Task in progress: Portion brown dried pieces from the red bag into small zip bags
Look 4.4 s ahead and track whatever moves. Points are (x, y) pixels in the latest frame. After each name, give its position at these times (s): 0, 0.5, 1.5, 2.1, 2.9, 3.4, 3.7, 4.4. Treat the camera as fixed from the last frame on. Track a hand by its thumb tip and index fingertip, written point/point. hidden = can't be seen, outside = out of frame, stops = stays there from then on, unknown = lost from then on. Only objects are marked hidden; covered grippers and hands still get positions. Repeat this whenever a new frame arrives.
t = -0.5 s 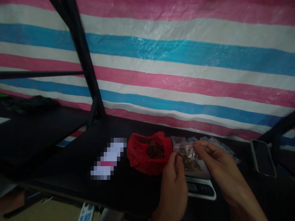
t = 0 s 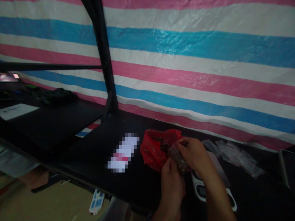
small zip bag filled with brown pieces: (177, 158) (178, 156) (199, 160) (197, 162) (188, 162) (197, 147) (207, 163) (185, 135)
right hand: (177, 143)/(174, 145) (178, 142)/(175, 144) (207, 151)/(201, 153) (203, 153)/(198, 155) (193, 152)/(192, 154) (209, 140)/(203, 139) (217, 152)/(215, 152) (257, 162)/(250, 161)

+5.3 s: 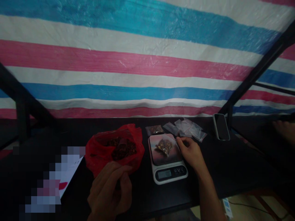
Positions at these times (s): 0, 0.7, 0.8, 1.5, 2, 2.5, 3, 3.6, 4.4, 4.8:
small clear zip bag: (171, 128) (171, 128) (171, 128) (171, 128) (174, 125) (143, 168) (89, 157) (89, 159) (97, 156) (120, 150)
left hand: (122, 170)/(131, 170) (123, 167)/(134, 166) (120, 166)/(130, 166) (129, 173)/(138, 172) (145, 166)/(146, 159) (143, 165)/(142, 154) (93, 147)/(91, 146) (93, 148)/(96, 149) (99, 151)/(95, 144) (120, 147)/(119, 139)
right hand: (177, 136)/(176, 142) (142, 128)/(140, 130) (139, 129)/(138, 131) (179, 134)/(174, 128) (174, 125)/(172, 127) (147, 158)/(140, 162) (122, 145)/(116, 146) (122, 141)/(123, 140) (119, 135)/(124, 135) (118, 144)/(117, 136)

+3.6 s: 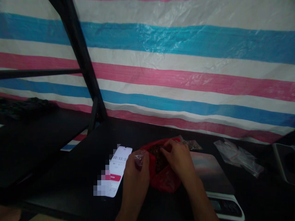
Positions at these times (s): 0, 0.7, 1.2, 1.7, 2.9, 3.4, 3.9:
small clear zip bag: (139, 160) (151, 160) (162, 157) hidden (172, 192) (169, 189) (169, 178)
small clear plastic scoop cup: (162, 151) (167, 149) (170, 150) (172, 141) (170, 161) (167, 171) (178, 160)
left hand: (146, 150)/(144, 152) (156, 156)/(150, 148) (165, 156)/(162, 146) unknown
right hand: (163, 148)/(163, 148) (170, 144)/(170, 144) (171, 153)/(171, 146) (173, 148)/(172, 139) (173, 163)/(165, 157) (173, 172)/(166, 171) (182, 157)/(176, 152)

